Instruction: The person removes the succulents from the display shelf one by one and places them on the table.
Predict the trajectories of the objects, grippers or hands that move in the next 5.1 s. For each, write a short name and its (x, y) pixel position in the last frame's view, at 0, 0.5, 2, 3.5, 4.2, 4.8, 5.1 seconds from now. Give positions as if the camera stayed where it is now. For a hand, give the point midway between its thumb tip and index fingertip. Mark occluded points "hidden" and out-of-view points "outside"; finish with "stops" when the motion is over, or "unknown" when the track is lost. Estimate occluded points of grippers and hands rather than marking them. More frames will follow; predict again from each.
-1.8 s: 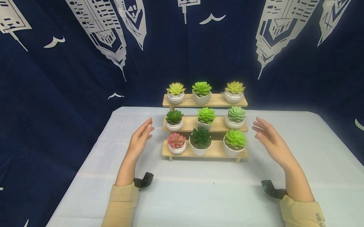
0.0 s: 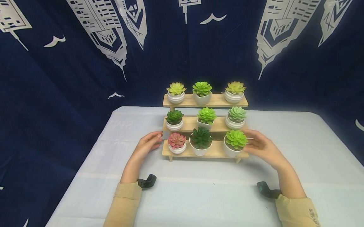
light green succulent in round white pot: (235, 144) (235, 144) (235, 144) (253, 138) (263, 136) (262, 137) (261, 139)
left hand: (165, 134) (168, 137) (171, 142) stops
right hand: (247, 140) (245, 141) (240, 144) (258, 138) (266, 135) stops

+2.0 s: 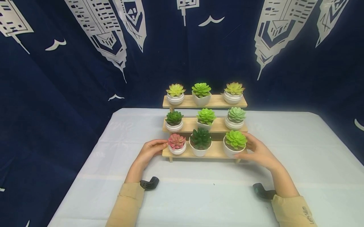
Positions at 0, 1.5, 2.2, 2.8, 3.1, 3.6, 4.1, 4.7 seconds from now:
light green succulent in round white pot: (235, 144) (252, 138) (262, 136) (261, 137) (260, 139) (258, 142) stops
right hand: (240, 144) (257, 138) (265, 135) (267, 136) (266, 138) (263, 140) (262, 142) (265, 139)

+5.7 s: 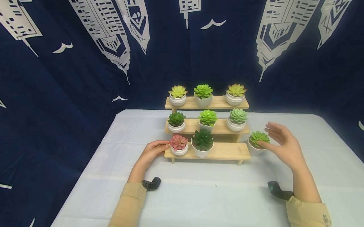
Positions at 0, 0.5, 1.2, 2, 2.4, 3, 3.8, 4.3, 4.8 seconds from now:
dark green succulent in round white pot: (202, 144) (202, 144) (202, 144) (202, 144) (202, 144) (202, 144) (203, 144) (205, 144) (211, 140)
right hand: (267, 132) (257, 133) (239, 138) (222, 144) (217, 146) (212, 146) (211, 145) (210, 147) (216, 144)

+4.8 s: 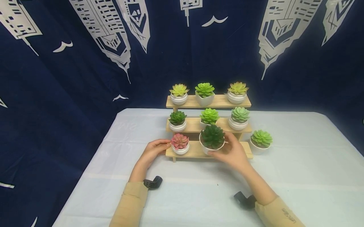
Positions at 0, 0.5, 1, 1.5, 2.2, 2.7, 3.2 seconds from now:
dark green succulent in round white pot: (212, 139) (222, 136) (234, 133) (246, 130) (271, 127) (285, 125) (292, 125)
right hand: (218, 143) (228, 138) (239, 134) (250, 134) (272, 128) (285, 127) (292, 127)

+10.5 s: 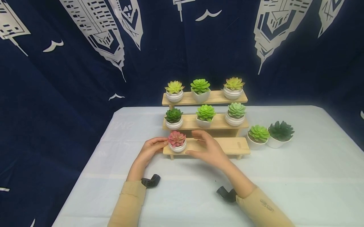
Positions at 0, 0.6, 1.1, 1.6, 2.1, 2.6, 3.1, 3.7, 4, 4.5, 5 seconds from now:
pink succulent in ribbed white pot: (177, 142) (177, 142) (178, 141) (181, 143) (185, 139) (196, 132) (212, 129) (232, 126) (242, 124) (261, 121) (282, 119)
right hand: (193, 142) (184, 142) (184, 142) (185, 144) (190, 140) (202, 133) (218, 131) (237, 127) (248, 126) (265, 123) (284, 122)

